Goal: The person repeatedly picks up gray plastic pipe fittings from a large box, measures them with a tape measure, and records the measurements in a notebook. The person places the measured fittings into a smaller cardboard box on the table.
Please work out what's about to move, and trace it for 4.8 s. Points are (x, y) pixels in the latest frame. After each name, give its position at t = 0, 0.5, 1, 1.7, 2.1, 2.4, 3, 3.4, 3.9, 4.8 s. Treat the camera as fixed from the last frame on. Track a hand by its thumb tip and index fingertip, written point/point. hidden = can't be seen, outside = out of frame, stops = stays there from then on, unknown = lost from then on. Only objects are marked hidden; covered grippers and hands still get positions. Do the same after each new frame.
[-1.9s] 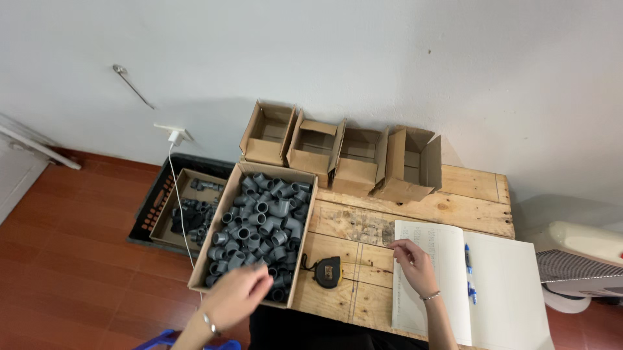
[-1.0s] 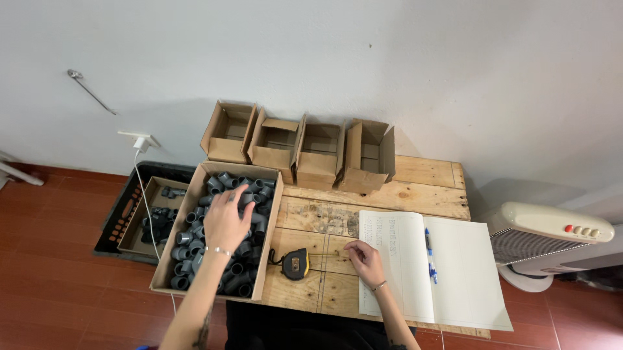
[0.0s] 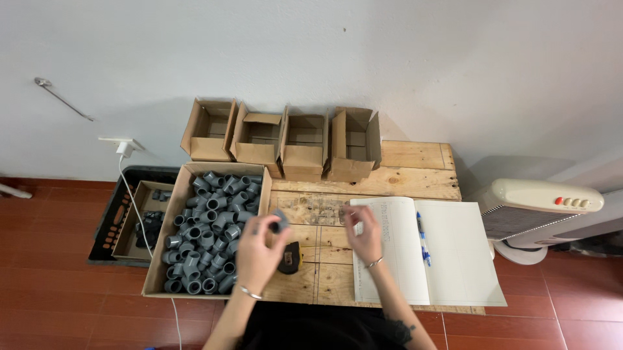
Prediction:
gray plastic elbow pipe fitting: (278, 222) (246, 218) stops
small open cardboard box: (354, 142) (353, 142) (362, 142) (349, 225) (337, 229) (332, 225) (327, 211) (340, 214) (340, 226) (332, 216)
left hand: (295, 235)/(283, 224) (241, 240)/(245, 227) (247, 258)/(252, 235) (327, 256)/(334, 221) (310, 264)/(314, 251) (336, 268)/(321, 251) (309, 244)/(321, 230) (319, 242)/(332, 230) (325, 264)/(334, 242) (327, 256)/(331, 241)
right hand: (344, 218)/(341, 209) (360, 170)/(356, 159) (375, 165)/(369, 164) (377, 235)/(378, 232) (387, 239)/(363, 214) (366, 224)/(363, 203) (389, 240)/(394, 223) (383, 242)/(389, 223) (389, 241)/(388, 222) (393, 234)/(392, 219)

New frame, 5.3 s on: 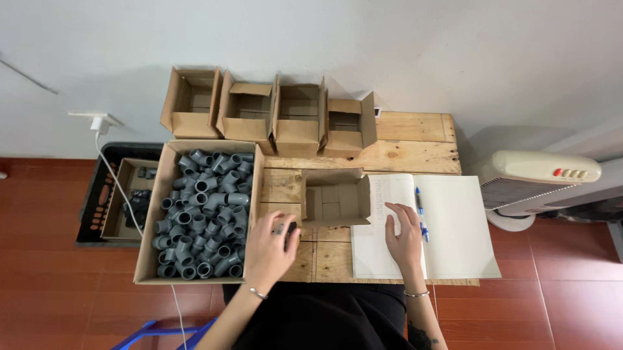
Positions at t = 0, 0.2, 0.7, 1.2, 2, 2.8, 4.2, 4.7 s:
gray plastic elbow pipe fitting: (238, 199) (238, 199) (240, 198) (261, 199) (338, 193) (343, 182) stops
black and yellow tape measure: (287, 233) (287, 233) (287, 233) (287, 233) (286, 233) (299, 216) (309, 215) (308, 215)
left hand: (298, 230)/(295, 215) (245, 214)/(245, 212) (232, 202)/(242, 187) (257, 207)/(255, 194) (292, 255)/(299, 234) (305, 248)/(314, 211) (316, 224)/(321, 201) (316, 225)/(321, 200)
right hand: (389, 216)/(384, 204) (385, 215)/(377, 206) (372, 210)/(361, 204) (353, 217)/(343, 210) (332, 200)/(335, 182) (334, 192)/(338, 172) (339, 190)/(346, 171) (339, 191)/(345, 172)

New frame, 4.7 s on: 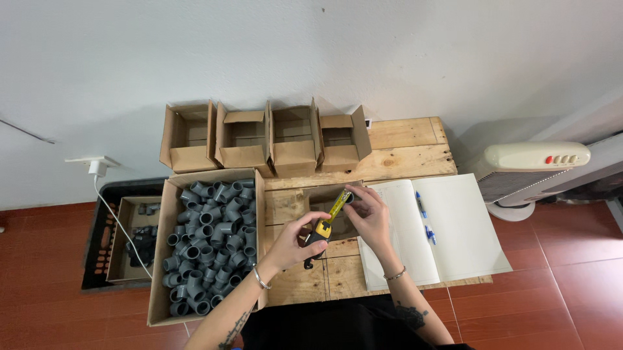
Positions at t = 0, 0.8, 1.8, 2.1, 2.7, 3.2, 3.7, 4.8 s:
left hand: (327, 243)/(328, 218) (328, 245)/(329, 216) (333, 253)/(333, 219) (333, 253)/(333, 219) (331, 255)/(332, 219) (333, 256)/(334, 223) stops
right hand: (345, 206)/(348, 187) (345, 203)/(349, 184) (349, 196)/(350, 184) (349, 195)/(348, 184) (355, 190)/(352, 183) (360, 189)/(354, 183) (360, 188)/(355, 183) (348, 199)/(343, 186)

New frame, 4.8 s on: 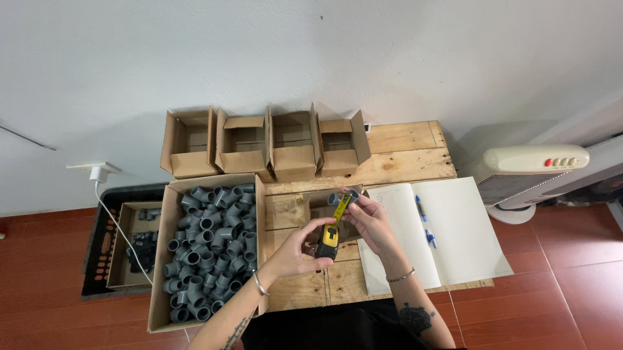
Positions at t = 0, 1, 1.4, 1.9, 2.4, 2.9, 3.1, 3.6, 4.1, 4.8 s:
right hand: (348, 204)/(343, 190) (349, 203)/(342, 194) (348, 204)/(342, 194) (348, 204)/(348, 191) (344, 208)/(347, 196) (343, 209)/(346, 197) (343, 209)/(346, 197) (343, 209)/(346, 197) (359, 197)/(347, 192) (362, 198)/(342, 193)

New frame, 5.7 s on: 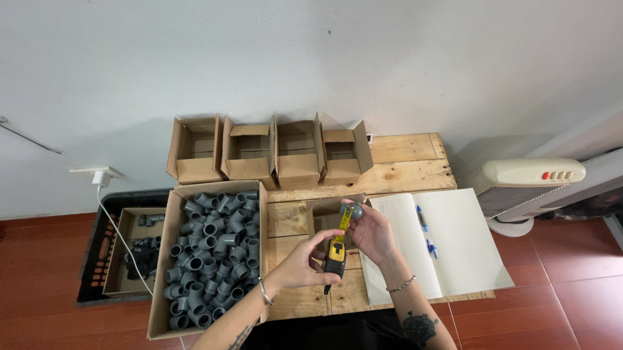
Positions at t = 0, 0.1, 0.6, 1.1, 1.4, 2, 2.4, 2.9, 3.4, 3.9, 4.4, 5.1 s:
gray plastic elbow pipe fitting: (352, 210) (352, 210) (342, 201) (339, 204) (340, 203) (348, 204) (363, 211) (353, 222) (332, 225) (320, 243) stops
black and yellow tape measure: (335, 258) (335, 257) (335, 253) (334, 252) (335, 252) (334, 254) (295, 226) (288, 250) (290, 255) (292, 260) stops
blue pen: (426, 231) (426, 231) (426, 231) (426, 231) (426, 231) (426, 231) (426, 231) (426, 231) (426, 231) (426, 231) (426, 231) (422, 215)
left hand: (341, 280)/(344, 234) (341, 280)/(344, 234) (341, 275)/(342, 229) (341, 273)/(341, 228) (341, 273)/(341, 228) (340, 275)/(341, 230) (313, 235)/(300, 207) (304, 264)/(291, 240) (321, 236)/(308, 212) (308, 237)/(303, 211) (313, 239)/(305, 211) (314, 237)/(305, 214)
right hand: (363, 205)/(343, 201) (362, 206)/(343, 201) (353, 211)/(344, 197) (353, 210)/(342, 199) (353, 210)/(343, 200) (357, 211)/(347, 202) (381, 210)/(365, 206) (367, 217)/(355, 213) (337, 223)/(337, 211) (314, 239)/(316, 238) (329, 231)/(326, 223) (426, 219)/(423, 200)

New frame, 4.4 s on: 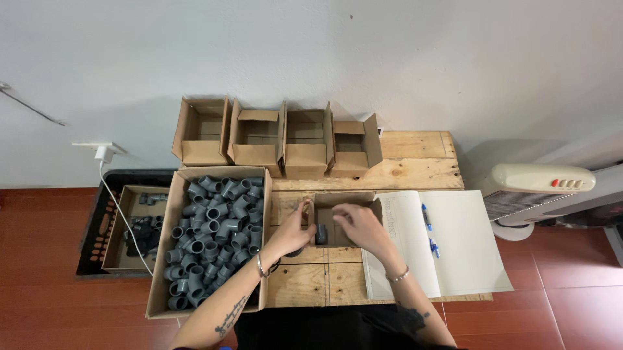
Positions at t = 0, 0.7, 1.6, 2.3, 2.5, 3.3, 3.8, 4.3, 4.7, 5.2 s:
blue pen: (430, 230) (429, 213) (425, 215) (423, 211) (422, 210) (431, 221) (432, 229) stops
gray plastic elbow pipe fitting: hidden hidden hidden hidden hidden hidden hidden hidden (235, 222) (268, 221)
left hand: (319, 230)/(312, 201) (319, 228)/(310, 204) (320, 228)/(304, 210) (320, 226)/(304, 210) (321, 226)/(304, 210) (321, 230)/(308, 210) (321, 226)/(305, 208) (300, 213)/(294, 191) (231, 236)/(239, 223) (272, 227)/(272, 215)
right hand: (334, 223)/(331, 215) (432, 217)/(431, 198) (405, 203)/(404, 201) (411, 200)/(408, 206) (410, 200)/(407, 205) (433, 215)/(426, 207) (442, 221)/(422, 212) (391, 220)/(377, 216) (384, 223)/(371, 222) (361, 233)/(348, 228)

